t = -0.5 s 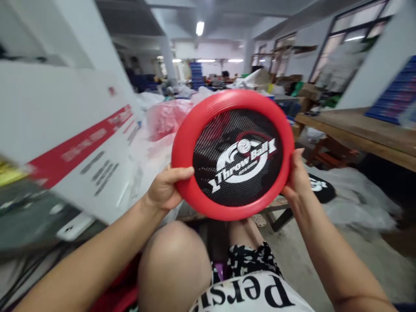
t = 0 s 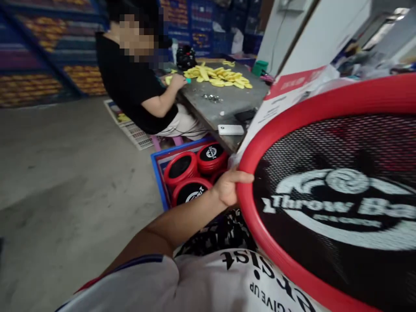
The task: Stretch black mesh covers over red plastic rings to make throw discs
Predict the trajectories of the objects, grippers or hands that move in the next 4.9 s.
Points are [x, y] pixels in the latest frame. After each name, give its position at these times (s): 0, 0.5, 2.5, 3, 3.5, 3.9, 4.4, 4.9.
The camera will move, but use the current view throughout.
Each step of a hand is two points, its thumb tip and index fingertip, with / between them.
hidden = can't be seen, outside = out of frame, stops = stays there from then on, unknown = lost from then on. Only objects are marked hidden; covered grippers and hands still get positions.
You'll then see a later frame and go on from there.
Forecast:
red throw disc with black mesh: [344, 195] [177, 168] hidden hidden hidden hidden hidden hidden
red plastic ring: outside outside outside outside outside outside [384, 218] [347, 217]
left hand: [255, 180]/[267, 167] [152, 177]/[154, 170] unknown

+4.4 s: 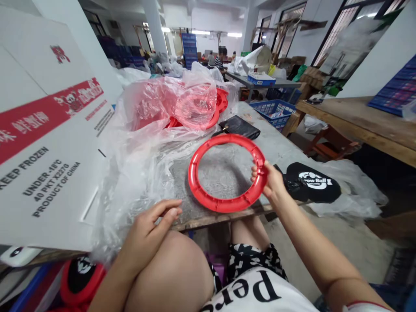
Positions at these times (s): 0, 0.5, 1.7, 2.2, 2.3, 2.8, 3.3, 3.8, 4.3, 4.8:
red plastic ring: [227, 172] [224, 182] [221, 184] [221, 184] [221, 184] [221, 184] [221, 184] [221, 184] [222, 183] [220, 197]
black mesh cover with white logo: [313, 182] [313, 182] [313, 182] [313, 182] [308, 179] [302, 171] [234, 189] [236, 196] [243, 199] [244, 211]
right hand: [266, 161]/[258, 161] [250, 176]/[249, 175] unknown

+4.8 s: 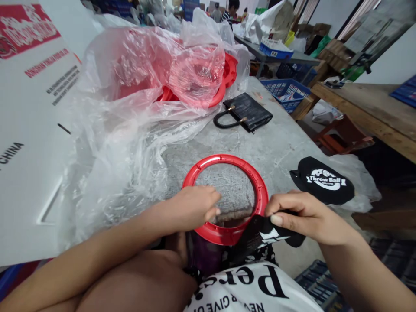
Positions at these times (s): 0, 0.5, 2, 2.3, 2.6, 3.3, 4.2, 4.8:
red plastic ring: [224, 198] [223, 200] [224, 203] [224, 203] [224, 203] [224, 202] [217, 185] [217, 180]
black mesh cover with white logo: [266, 237] [243, 211] [224, 187] [225, 188] [225, 188] [223, 187] [217, 177] [217, 170]
left hand: [218, 212]/[218, 208] [247, 199]/[241, 187] [214, 159]/[213, 163] [212, 159]/[213, 163] [211, 160]/[212, 163] [212, 160]/[212, 162] [210, 148]/[212, 152] [221, 185]/[223, 182]
right hand: [269, 220]/[271, 229] [240, 182]/[244, 191] [221, 158]/[223, 161] [222, 157]/[223, 161] [223, 157]/[223, 161] [224, 158]/[223, 160] [231, 200]/[228, 196] [228, 183]/[228, 186]

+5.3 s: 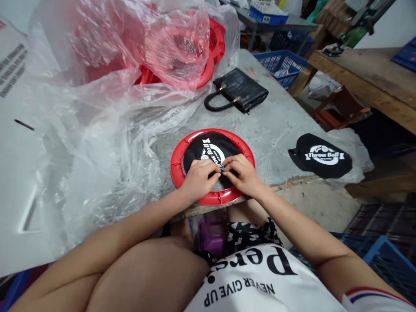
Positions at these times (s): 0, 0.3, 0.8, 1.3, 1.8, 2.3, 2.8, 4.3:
red plastic ring: [213, 166] [213, 166] [213, 166] [213, 166] [213, 166] [213, 166] [213, 167] [215, 174]
left hand: [218, 174]/[218, 176] [219, 188]/[221, 190] [219, 194]/[217, 198] [220, 195]/[218, 198] [219, 195]/[214, 199] [220, 197]/[216, 200] [212, 174]/[214, 175] [204, 150]/[209, 147]
right hand: [225, 171]/[226, 175] [228, 186]/[230, 189] [229, 189]/[231, 193] [229, 190]/[231, 194] [230, 189]/[235, 195] [231, 190]/[234, 196] [248, 178]/[247, 179] [218, 148]/[215, 149]

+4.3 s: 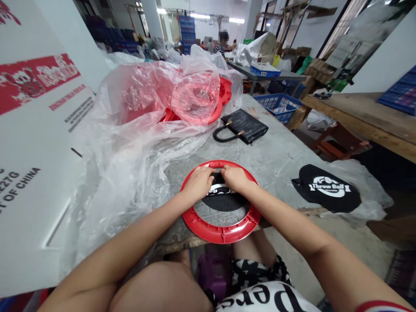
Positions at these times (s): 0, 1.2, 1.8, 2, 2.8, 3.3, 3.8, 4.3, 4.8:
left hand: [212, 177]/[217, 174] [214, 169]/[215, 170] [211, 163]/[212, 166] [211, 162]/[212, 165] [212, 163]/[213, 166] [210, 161]/[212, 163] [229, 205]/[229, 199] [225, 208]/[226, 210] [228, 211]/[227, 211]
right hand: [225, 175]/[222, 175] [221, 167]/[222, 168] [219, 163]/[220, 166] [219, 162]/[220, 165] [221, 162]/[220, 164] [227, 169]/[225, 169] [232, 205]/[231, 207] [234, 214]/[234, 204] [236, 211]/[233, 212]

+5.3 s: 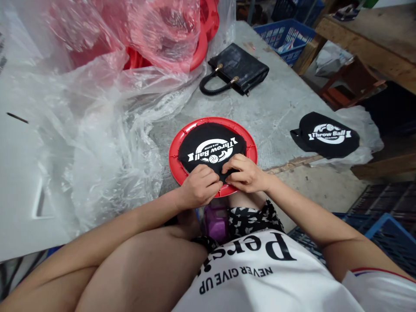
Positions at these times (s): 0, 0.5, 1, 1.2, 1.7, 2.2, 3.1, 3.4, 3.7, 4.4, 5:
red plastic ring: [213, 158] [213, 158] [213, 158] [213, 158] [214, 158] [224, 176] [223, 173] stops
black mesh cover with white logo: [213, 151] [212, 151] [212, 151] [212, 151] [213, 152] [224, 168] [223, 165] stops
left hand: [219, 186]/[221, 187] [222, 186]/[219, 189] [220, 186]/[219, 189] [220, 189]/[219, 190] [187, 141]/[186, 135] [208, 199]/[195, 203] [210, 139]/[213, 140] [210, 139]/[215, 134] [214, 134]/[217, 132] [213, 133]/[213, 133] [209, 130]/[210, 133]
right hand: [229, 179]/[231, 183] [230, 181]/[233, 186] [228, 183]/[234, 186] [229, 184]/[235, 187] [239, 178]/[239, 180] [252, 153]/[253, 155] [230, 129]/[230, 131] [222, 124]/[220, 126] [219, 125]/[218, 128] stops

